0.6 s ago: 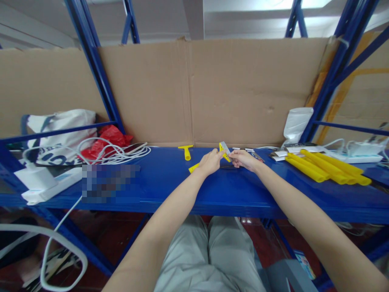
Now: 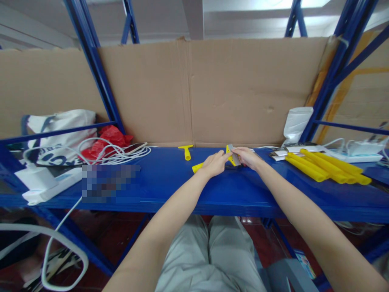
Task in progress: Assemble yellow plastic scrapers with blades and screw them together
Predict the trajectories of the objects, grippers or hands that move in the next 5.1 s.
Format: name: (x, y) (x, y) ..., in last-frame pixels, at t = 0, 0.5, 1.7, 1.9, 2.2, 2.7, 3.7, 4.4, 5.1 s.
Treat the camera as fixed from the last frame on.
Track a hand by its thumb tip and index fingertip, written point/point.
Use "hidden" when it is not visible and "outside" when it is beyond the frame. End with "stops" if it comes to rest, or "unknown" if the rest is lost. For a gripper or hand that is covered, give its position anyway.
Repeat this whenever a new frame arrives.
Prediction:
yellow plastic clamp plate: hidden hidden (236, 158) (236, 159) (235, 158) (235, 159) (237, 147) stops
right hand: (231, 150)/(232, 152) (232, 151)/(234, 153) (239, 160)/(238, 159) (239, 160)/(238, 160) (238, 160)/(238, 163) (238, 160)/(239, 162) (238, 147)/(239, 150) (230, 146)/(235, 149) (233, 149)/(233, 150)

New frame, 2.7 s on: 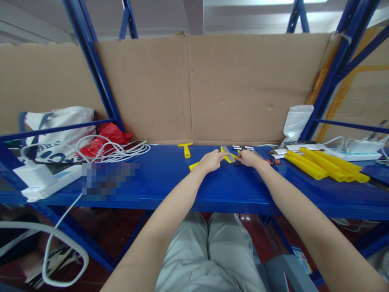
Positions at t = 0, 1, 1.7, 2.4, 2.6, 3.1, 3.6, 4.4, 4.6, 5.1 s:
yellow plastic clamp plate: (235, 157) (237, 145) (238, 144) (237, 146) (240, 148) (238, 147) (234, 147) (229, 151) stops
right hand: (238, 158)/(238, 160) (237, 145)/(239, 148) (230, 143)/(235, 147) (233, 147)/(233, 148) (237, 148)/(236, 147) (233, 145)/(235, 148) (231, 146)/(234, 148) (228, 150)/(225, 150) (228, 151)/(226, 150) (227, 153)/(228, 150)

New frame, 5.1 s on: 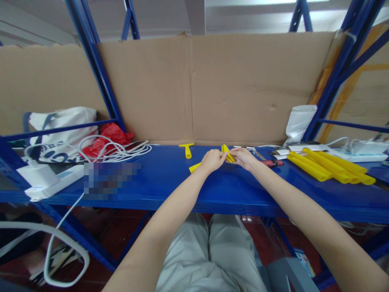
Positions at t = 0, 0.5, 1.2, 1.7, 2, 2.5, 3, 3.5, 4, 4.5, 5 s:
left hand: (227, 153)/(224, 159) (225, 152)/(224, 148) (223, 157)/(226, 154) (223, 159)/(225, 157) (222, 161)/(223, 159) (223, 160)/(223, 159) (225, 162)/(227, 161) stops
right hand: (229, 154)/(230, 150) (229, 152)/(231, 148) (230, 150)/(232, 147) (252, 151)/(246, 150) (254, 156)/(248, 153) (260, 155)/(256, 154) (252, 154)/(248, 152) (252, 153)/(248, 152) (250, 153)/(250, 149) (244, 152)/(245, 151) (230, 152)/(229, 152)

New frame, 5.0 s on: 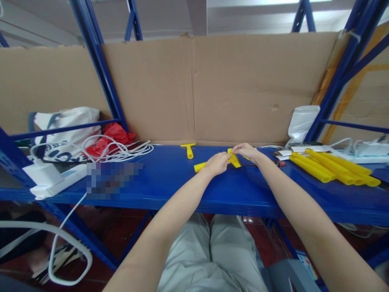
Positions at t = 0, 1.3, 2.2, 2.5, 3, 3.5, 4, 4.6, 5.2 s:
yellow plastic scraper handle: (215, 163) (212, 162) (209, 164) (209, 164) (210, 163) (211, 163) (211, 164) (211, 164) (212, 149)
yellow plastic clamp plate: (234, 158) (231, 154) (227, 157) (227, 156) (228, 157) (229, 157) (230, 159) (230, 159) (220, 140)
red and black screwdriver: (266, 165) (266, 165) (266, 165) (262, 164) (233, 155) stops
left hand: (228, 162)/(231, 160) (225, 160)/(226, 149) (220, 162)/(223, 158) (220, 162)/(223, 156) (222, 161)/(224, 155) (222, 161)/(225, 155) (223, 163)/(228, 156) (224, 164)/(229, 157) (220, 144)/(223, 138)
right hand: (232, 152)/(231, 153) (229, 153)/(230, 154) (264, 165)/(266, 163) (260, 166)/(260, 161) (236, 157)/(234, 153) (245, 147)/(242, 144) (259, 155)/(258, 154) (261, 155)/(260, 156) (247, 143)/(243, 144)

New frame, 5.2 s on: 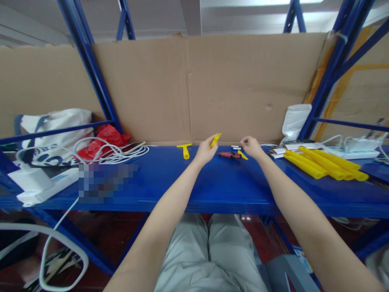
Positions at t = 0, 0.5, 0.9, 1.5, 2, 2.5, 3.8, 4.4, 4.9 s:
yellow plastic scraper handle: (208, 149) (209, 165) (209, 165) (207, 165) (203, 165) stops
yellow plastic clamp plate: (216, 140) (217, 146) (217, 146) (212, 147) (206, 149) stops
red and black screwdriver: (226, 155) (226, 155) (226, 155) (227, 155) (226, 147) (231, 142) stops
left hand: (216, 144)/(219, 138) (219, 154)/(219, 153) (221, 155)/(221, 153) (215, 153)/(215, 151) (210, 155)/(210, 154) stops
right hand: (242, 142)/(239, 143) (229, 147)/(229, 149) (225, 151)/(225, 153) (233, 158)/(235, 155) (234, 145)/(237, 147) (241, 130)/(246, 134) stops

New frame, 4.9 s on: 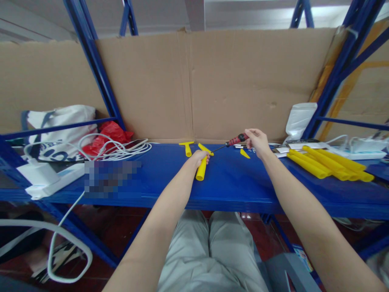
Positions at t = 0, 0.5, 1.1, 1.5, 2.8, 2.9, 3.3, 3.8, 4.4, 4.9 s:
right hand: (244, 129)/(246, 132) (245, 127)/(249, 133) (246, 128)/(247, 133) (247, 127)/(249, 134) (245, 127)/(250, 134) (245, 127)/(249, 134) (248, 128)/(247, 132) (245, 128)/(250, 136) (245, 134)/(248, 139) (249, 136)/(251, 139)

